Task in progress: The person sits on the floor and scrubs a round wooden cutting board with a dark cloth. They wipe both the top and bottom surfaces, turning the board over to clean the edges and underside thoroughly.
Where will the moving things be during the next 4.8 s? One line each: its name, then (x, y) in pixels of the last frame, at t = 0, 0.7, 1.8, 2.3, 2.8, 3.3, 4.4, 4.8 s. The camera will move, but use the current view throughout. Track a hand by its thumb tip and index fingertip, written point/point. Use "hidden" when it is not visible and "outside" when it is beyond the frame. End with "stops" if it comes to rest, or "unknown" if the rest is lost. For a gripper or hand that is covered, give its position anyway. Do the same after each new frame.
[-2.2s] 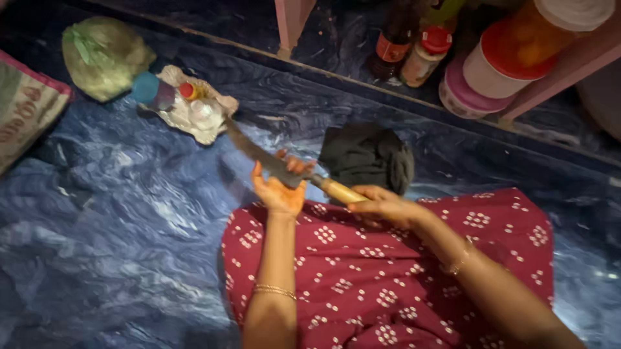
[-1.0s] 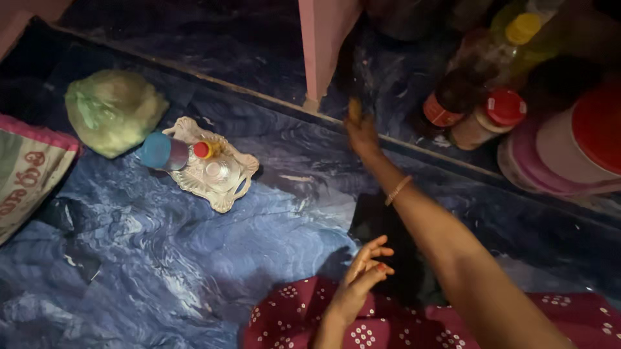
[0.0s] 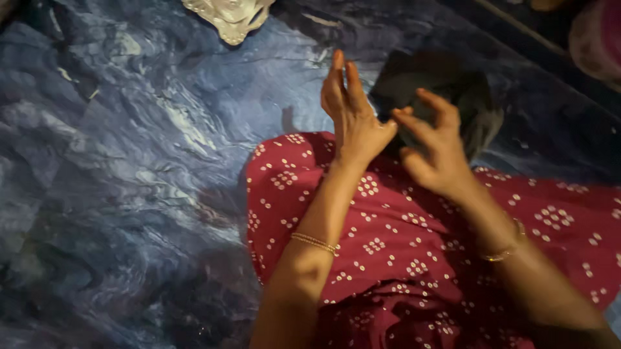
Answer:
dark cloth: (437, 102) (437, 102) (395, 109) (402, 110) (422, 109) (432, 117) (481, 116) (418, 93)
left hand: (404, 106)/(346, 62) (407, 105)/(345, 60) (378, 104)/(315, 51) (389, 109)/(333, 48) (365, 90)/(335, 58) (373, 96)/(352, 62) (488, 122)/(480, 67) (438, 133)/(441, 88)
right hand: (405, 151)/(400, 112) (455, 114)/(487, 90) (405, 113)/(386, 103) (422, 111)/(398, 99) (385, 144)/(374, 116) (393, 147)/(384, 117) outside outside

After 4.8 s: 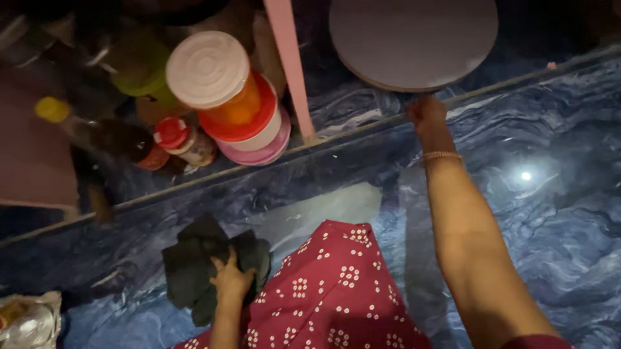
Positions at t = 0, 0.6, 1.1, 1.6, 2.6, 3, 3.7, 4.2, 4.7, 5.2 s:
dark cloth: (213, 267) (216, 273) (210, 273) (199, 281) (116, 345) outside outside outside outside (154, 327)
round gray wooden cutting board: (413, 31) (411, 43) (401, 93) (414, 109) (384, 169) (303, 194) (217, 197) (206, 214) (209, 195) (222, 175)
left hand: (254, 271)/(229, 246) (254, 276)/(230, 249) (243, 279)/(222, 254) (228, 320)/(206, 284) outside outside outside outside outside (212, 324)/(190, 293)
right hand: (421, 96)/(419, 94) (418, 95)/(414, 93) (427, 147)/(423, 142) (461, 157)/(461, 148) (365, 231)/(365, 228) (228, 299)/(235, 277) outside/(34, 334) outside outside/(40, 295) (31, 238)/(115, 211)

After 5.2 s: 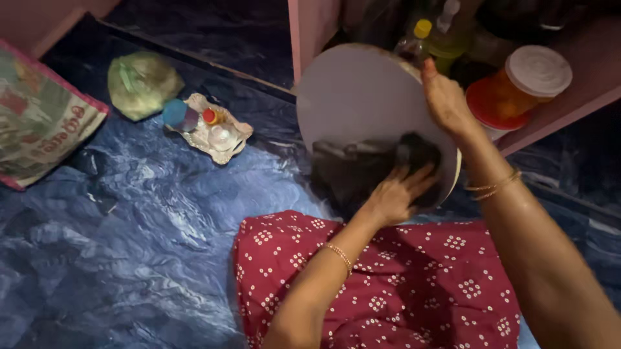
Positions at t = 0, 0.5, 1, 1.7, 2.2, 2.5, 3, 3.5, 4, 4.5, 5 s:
dark cloth: (374, 173) (330, 135) (348, 125) (287, 125) (279, 146) (283, 122) (259, 133) (289, 151) (296, 150) (301, 130) (262, 133)
round gray wooden cutting board: (376, 131) (379, 132) (368, 145) (359, 149) (366, 146) (356, 145) (343, 148) (367, 149) (378, 148) (373, 156) (346, 158)
left hand: (411, 200)/(436, 169) (358, 126)/(340, 92) (388, 119)/(381, 86) (363, 125)/(352, 87) (269, 120)/(260, 107) (335, 108)/(339, 81) (326, 110)/(317, 88) (334, 122)/(328, 102) (301, 112)/(292, 97) (377, 127)/(382, 98) (303, 115)/(301, 98)
right hand: (429, 66)/(425, 90) (441, 67)/(420, 72) (406, 113)/(418, 97) (364, 128)/(368, 103) (374, 127)/(404, 112) (366, 128)/(383, 107) (392, 152)/(405, 139) (379, 139)/(403, 119) (382, 132)/(414, 112) (378, 137)/(390, 114) (391, 166)/(406, 154)

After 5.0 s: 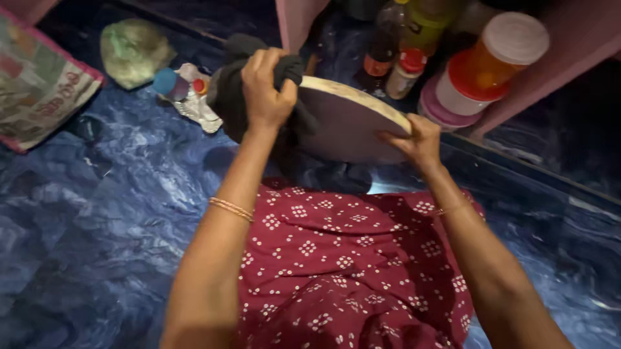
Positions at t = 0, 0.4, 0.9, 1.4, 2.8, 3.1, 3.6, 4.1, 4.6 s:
dark cloth: (250, 92) (308, 102) (299, 107) (286, 100) (286, 126) (274, 112) (266, 119) (274, 123) (278, 112)
round gray wooden cutting board: (335, 121) (367, 113) (369, 103) (369, 105) (351, 95) (349, 104) (344, 109) (366, 112) (362, 104)
left hand: (290, 75)/(289, 57) (388, 94)/(389, 65) (303, 84)/(289, 53) (365, 88)/(366, 51) (267, 73)/(260, 67) (316, 50)/(310, 33) (318, 78)/(317, 48) (205, 47)/(201, 32) (315, 75)/(311, 46)
right hand: (382, 132)/(398, 121) (383, 105)/(394, 88) (378, 95)/(393, 78) (388, 93)/(397, 56) (362, 76)/(396, 59) (351, 81)/(375, 59) (379, 101)/(401, 90) (375, 95)/(399, 71) (376, 38)/(379, 51)

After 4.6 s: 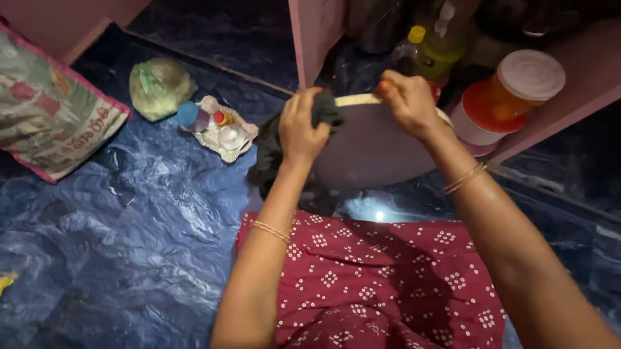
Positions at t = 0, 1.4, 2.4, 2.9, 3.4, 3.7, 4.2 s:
dark cloth: (289, 150) (342, 167) (347, 161) (349, 158) (350, 163) (373, 162) (389, 142)
round gray wooden cutting board: (369, 142) (350, 150) (359, 142) (358, 137) (368, 137) (365, 145) (351, 148)
left hand: (324, 116)/(320, 91) (374, 123)/(360, 104) (358, 78)/(347, 96) (342, 80)/(338, 94) (363, 90)/(353, 104) (370, 102)/(354, 105) (376, 97)/(353, 114)
right hand: (380, 85)/(383, 94) (369, 137)/(363, 107) (368, 147)/(383, 111) (373, 129)/(376, 105) (375, 144)/(376, 119) (417, 133)/(431, 118) (392, 117)/(392, 89)

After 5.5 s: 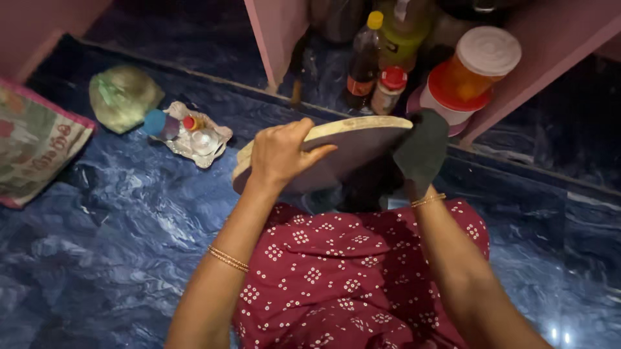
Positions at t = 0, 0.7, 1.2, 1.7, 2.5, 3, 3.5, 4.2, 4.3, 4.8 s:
dark cloth: (408, 157) (367, 128) (384, 141) (358, 137) (354, 133) (369, 136) (381, 140) (370, 133) (364, 130) (375, 159)
round gray wooden cutting board: (325, 155) (325, 135) (321, 134) (314, 135) (308, 138) (306, 136) (316, 140) (316, 141) (311, 138) (309, 143)
left hand: (336, 147)/(303, 134) (315, 124)/(293, 87) (338, 96)/(324, 97) (331, 100)/(312, 103) (326, 109)/(309, 103) (318, 108)/(300, 104) (326, 112)/(307, 109) (317, 112)/(306, 108) (314, 109)/(303, 100) (349, 115)/(317, 99)
right hand: (393, 131)/(393, 121) (359, 88)/(362, 78) (398, 112)/(410, 88) (342, 114)/(350, 79) (350, 101)/(350, 71) (375, 101)/(382, 77) (394, 100)/(394, 81) (370, 100)/(374, 76) (372, 99)/(376, 75) (382, 138)/(394, 112)

